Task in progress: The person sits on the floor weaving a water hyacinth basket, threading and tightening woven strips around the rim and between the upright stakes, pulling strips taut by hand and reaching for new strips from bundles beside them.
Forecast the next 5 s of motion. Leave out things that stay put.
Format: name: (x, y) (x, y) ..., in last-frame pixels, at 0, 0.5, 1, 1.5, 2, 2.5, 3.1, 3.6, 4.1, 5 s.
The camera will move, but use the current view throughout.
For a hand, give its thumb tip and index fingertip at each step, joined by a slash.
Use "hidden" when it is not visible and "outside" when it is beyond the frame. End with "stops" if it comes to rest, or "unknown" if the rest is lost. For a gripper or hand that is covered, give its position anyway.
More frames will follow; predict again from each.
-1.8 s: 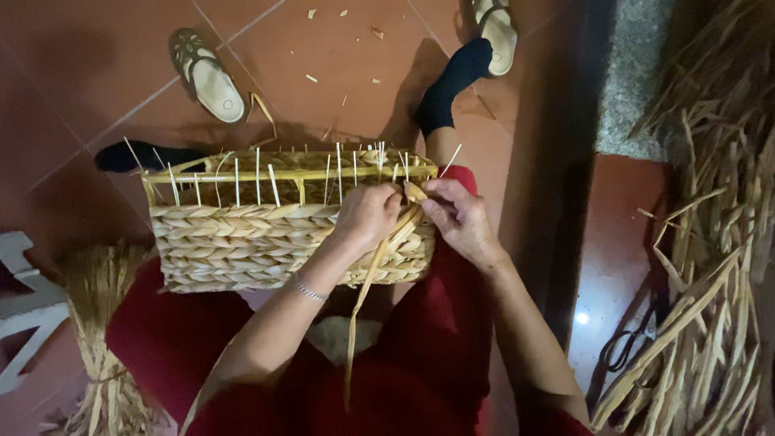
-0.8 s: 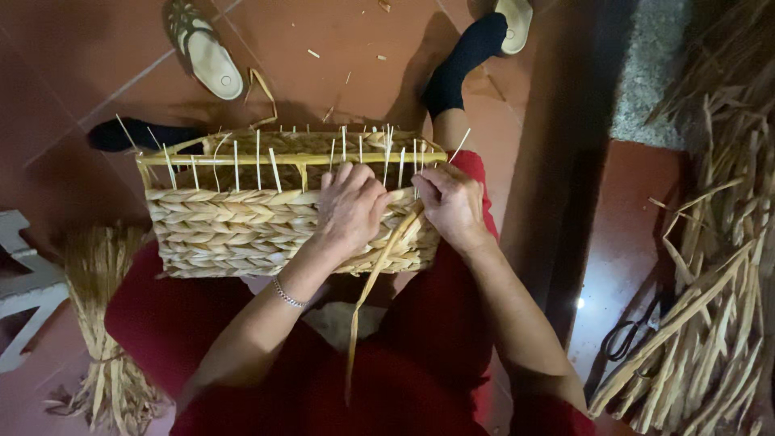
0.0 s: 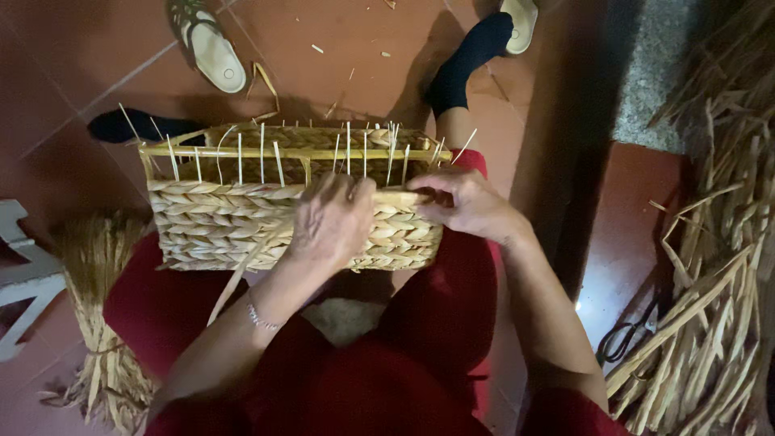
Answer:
woven water hyacinth basket: (291, 201) (294, 202) (296, 202) (295, 203) (298, 205) (296, 204) (297, 203) (295, 204) (298, 201) (314, 221)
long bent hyacinth strip: (260, 248) (260, 203) (239, 194) (216, 207) (236, 232) (232, 229) (234, 262) (287, 284) (281, 283) (305, 277)
short dried hyacinth strip: hidden hidden (369, 255) (380, 262) (391, 235) (295, 181) (333, 163) (354, 187) (333, 189) (342, 203)
left hand: (362, 199)/(356, 198) (395, 179)/(395, 170) (409, 183)/(409, 201) (339, 188)/(342, 181) (386, 255)/(363, 224) (375, 202)/(379, 189) (398, 182)/(396, 189) (349, 192)/(349, 158) (312, 195)/(291, 189) (301, 204)/(283, 209)
right hand: (421, 212)/(413, 187) (424, 191)/(424, 182) (423, 184)/(416, 173) (408, 182)/(416, 183) (408, 178)/(403, 168) (408, 194)/(404, 180) (413, 184)/(406, 177) (396, 195)/(392, 186) (395, 178)/(402, 173) (453, 179)/(460, 170)

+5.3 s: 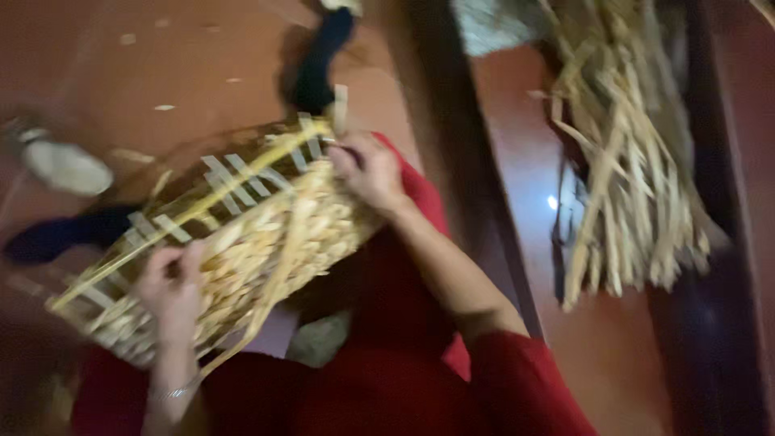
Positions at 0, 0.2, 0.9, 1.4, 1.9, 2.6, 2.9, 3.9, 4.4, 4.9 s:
woven water hyacinth basket: (224, 248) (233, 249) (237, 221) (235, 225) (209, 215) (209, 215) (209, 215) (209, 215) (209, 215) (188, 195)
long dried hyacinth strip: hidden hidden hidden hidden (497, 194) (403, 210) (396, 198) (151, 271) (142, 292) (105, 256)
short dried hyacinth strip: (242, 220) (218, 227) (202, 209) (200, 216) (184, 197) stops
left hand: (197, 234)/(189, 249) (178, 246)/(167, 254) (180, 226)/(162, 234) (179, 233)/(162, 232) (348, 294)/(339, 267) (357, 279)/(357, 266) (364, 260)/(364, 267) (157, 288)/(183, 274) (247, 189)/(252, 180) (243, 140)/(236, 142)
right hand: (325, 144)/(328, 137) (321, 166)/(326, 144) (652, 240)/(665, 238) (596, 238)/(602, 249) (437, 228)/(438, 231) (440, 140)/(422, 139) (451, 90)/(433, 90) (274, 183)/(266, 170) (284, 150)/(280, 132) (264, 135)/(253, 128)

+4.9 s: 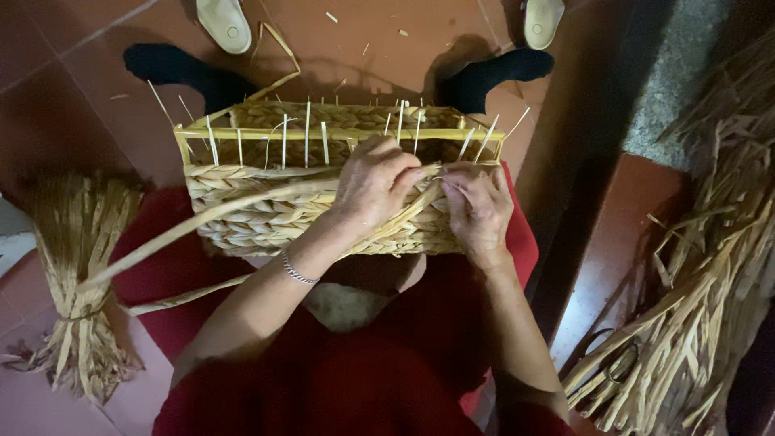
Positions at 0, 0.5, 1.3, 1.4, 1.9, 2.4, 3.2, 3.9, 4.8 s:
long dried hyacinth strip: (254, 199) (272, 184) (247, 198) (258, 191) (289, 124) (303, 265) (252, 260) (310, 149) hidden
long bent hyacinth strip: (248, 279) (260, 278) (223, 202) (221, 208) (279, 211) (261, 155) (294, 176) (318, 197) hidden
left hand: (423, 174)/(415, 171) (431, 172)/(421, 168) (359, 188)/(365, 168) (392, 204)/(396, 185) (418, 157)/(422, 156) (360, 161)/(364, 137) (356, 224)/(334, 205) (356, 188)/(372, 168) (375, 139)/(385, 117)
right hand: (445, 183)/(448, 179) (444, 168)/(451, 162) (428, 186)/(426, 167) (435, 176)/(429, 161) (439, 167)/(438, 157) (417, 186)/(418, 172) (418, 161)/(429, 152) (415, 175)/(417, 164) (421, 171)/(427, 163)

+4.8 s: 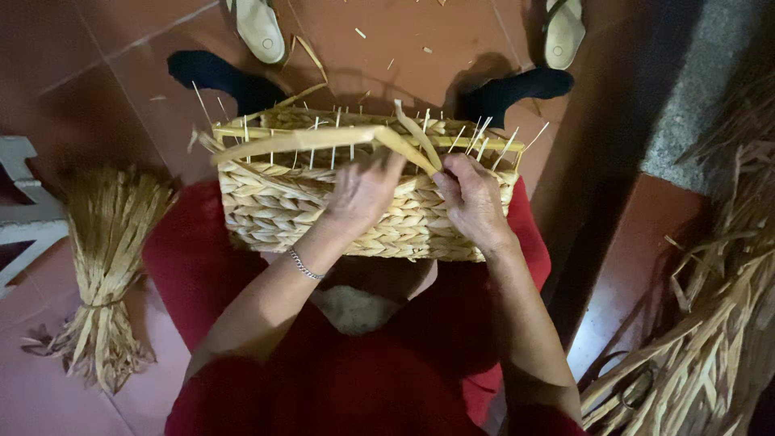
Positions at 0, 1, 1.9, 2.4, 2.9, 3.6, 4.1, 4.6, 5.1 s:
woven water hyacinth basket: (366, 189) (367, 190) (357, 189) (365, 185) (383, 183) (356, 161) (342, 159) (302, 157) (345, 172)
tapered dried hyacinth strip: (321, 138) (395, 217) (400, 199) (400, 199) (400, 199) (400, 199) (400, 199) (400, 199) (378, 195)
left hand: (395, 142)/(406, 120) (362, 183)/(367, 155) (436, 148)/(433, 142) (464, 144)/(454, 149) (328, 67)/(332, 74) (265, 102)/(276, 103) (261, 90)/(266, 95) (241, 110)/(216, 70) (328, 181)/(318, 177)
right hand: (437, 175)/(443, 167) (422, 183)/(426, 177) (493, 154)/(497, 146) (491, 146)/(492, 139) (511, 127)/(509, 117) (296, 115)/(280, 96) (296, 100)/(289, 93) (461, 83)/(465, 76) (398, 149)/(401, 139)

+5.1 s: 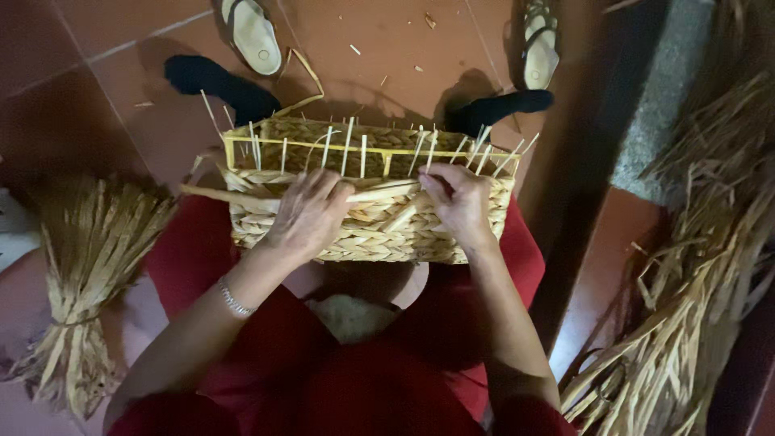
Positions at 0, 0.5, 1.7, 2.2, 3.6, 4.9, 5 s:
tapered dried hyacinth strip: (400, 218) (393, 216) (297, 142) (286, 114) (296, 181) (322, 103) (322, 103)
left hand: (352, 204)/(341, 200) (327, 223)/(324, 202) (412, 163)/(405, 153) (408, 206)/(412, 194) (334, 217)/(333, 208) (374, 188)/(392, 171) (373, 186)/(389, 171)
right hand: (422, 176)/(425, 166) (415, 168)/(421, 158) (427, 180)/(425, 171) (411, 164)/(413, 154) (394, 197)/(387, 187) (394, 211)/(398, 197) (391, 210)/(398, 197)

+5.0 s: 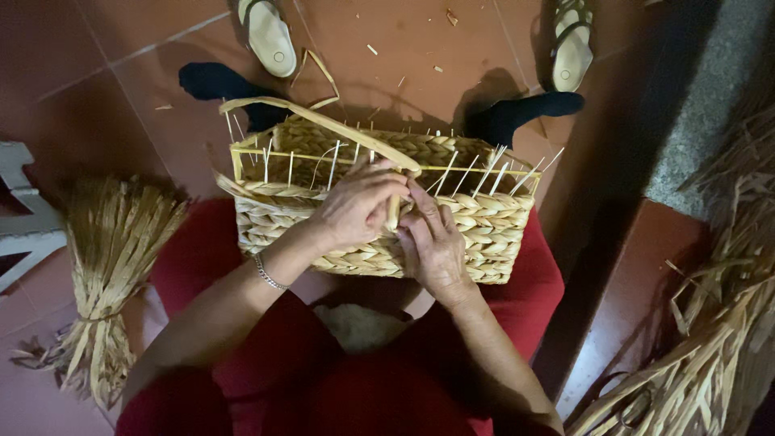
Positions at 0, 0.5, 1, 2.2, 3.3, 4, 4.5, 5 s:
tapered dried hyacinth strip: (327, 122) (445, 91) (444, 125) (455, 204) (360, 162) (351, 163) (364, 162) (391, 152)
left hand: (382, 206)/(399, 192) (411, 127)/(434, 119) (390, 181)/(409, 191) (375, 147)/(383, 147) (354, 161)/(364, 163) (328, 179)/(328, 161) (336, 157)/(343, 144) (389, 127)/(386, 137)
right hand: (400, 232)/(407, 220) (382, 233)/(406, 217) (382, 219)/(403, 197) (402, 211)/(399, 199) (432, 242)/(429, 233) (427, 237)/(423, 232) (422, 232)/(419, 226) (404, 207)/(407, 180)

